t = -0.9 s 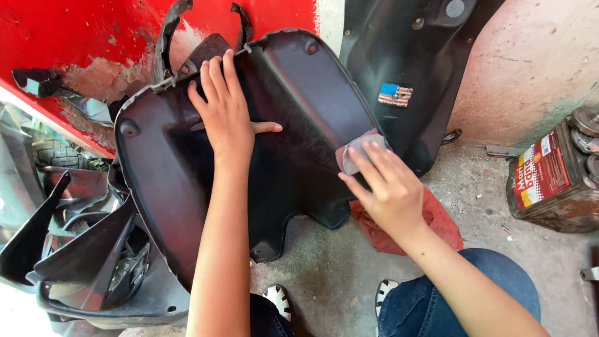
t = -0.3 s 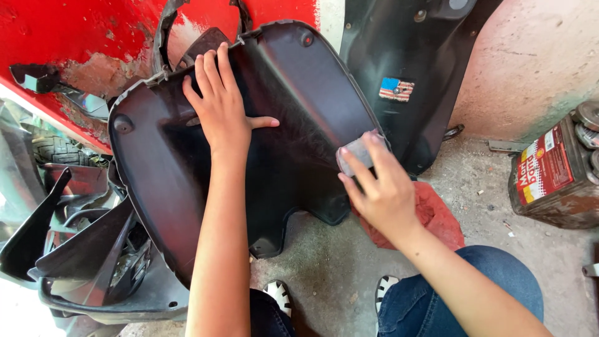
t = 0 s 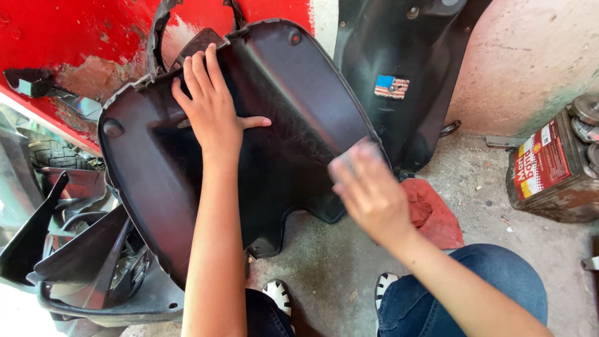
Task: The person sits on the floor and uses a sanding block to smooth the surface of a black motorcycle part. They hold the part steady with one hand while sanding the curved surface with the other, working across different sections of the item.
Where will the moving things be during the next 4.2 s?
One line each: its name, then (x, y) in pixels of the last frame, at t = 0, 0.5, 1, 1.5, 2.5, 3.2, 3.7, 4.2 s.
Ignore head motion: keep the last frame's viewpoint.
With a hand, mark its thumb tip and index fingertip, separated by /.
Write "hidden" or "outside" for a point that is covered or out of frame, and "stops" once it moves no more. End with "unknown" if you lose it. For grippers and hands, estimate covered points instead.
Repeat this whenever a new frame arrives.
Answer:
small grey sanding block: (354, 162) (350, 170) (355, 164) (358, 159) (360, 156) (357, 148) (326, 158) (343, 127)
right hand: (339, 185)/(339, 161) (332, 192)/(352, 157) (338, 185)/(333, 165) (342, 178)/(366, 150) (366, 178)/(350, 154) (360, 169)/(345, 145) (334, 179)/(314, 157) (348, 149)/(331, 123)

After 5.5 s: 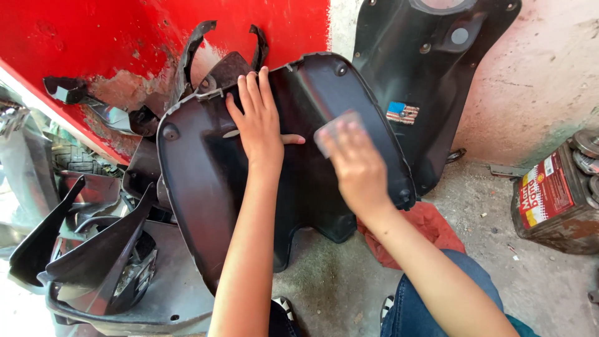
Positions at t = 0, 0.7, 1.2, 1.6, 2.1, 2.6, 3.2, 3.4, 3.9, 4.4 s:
black plastic motorcycle leg shield panel: (285, 168) (286, 171) (288, 171) (290, 173) (286, 172) (286, 170) (283, 170) (282, 172) (288, 173) (300, 179)
small grey sanding block: (339, 134) (331, 115) (332, 84) (312, 99) (332, 116) (369, 132) (377, 158) (366, 180) (415, 158) (399, 161)
left hand: (303, 144)/(260, 68) (304, 143)/(262, 67) (305, 146)/(264, 70) (295, 136)/(265, 66) (306, 145)/(261, 70) (302, 143)/(255, 71) (299, 140)/(251, 71) (298, 143)/(252, 71) (297, 143)/(260, 69) (256, 155)/(242, 76)
right hand: (343, 153)/(326, 129) (340, 133)/(320, 110) (334, 104)/(322, 79) (314, 118)/(301, 96) (335, 136)/(320, 114) (372, 150)/(360, 127) (377, 177)/(365, 155) (366, 200)/(352, 177) (417, 165)/(421, 152) (402, 165)/(401, 158)

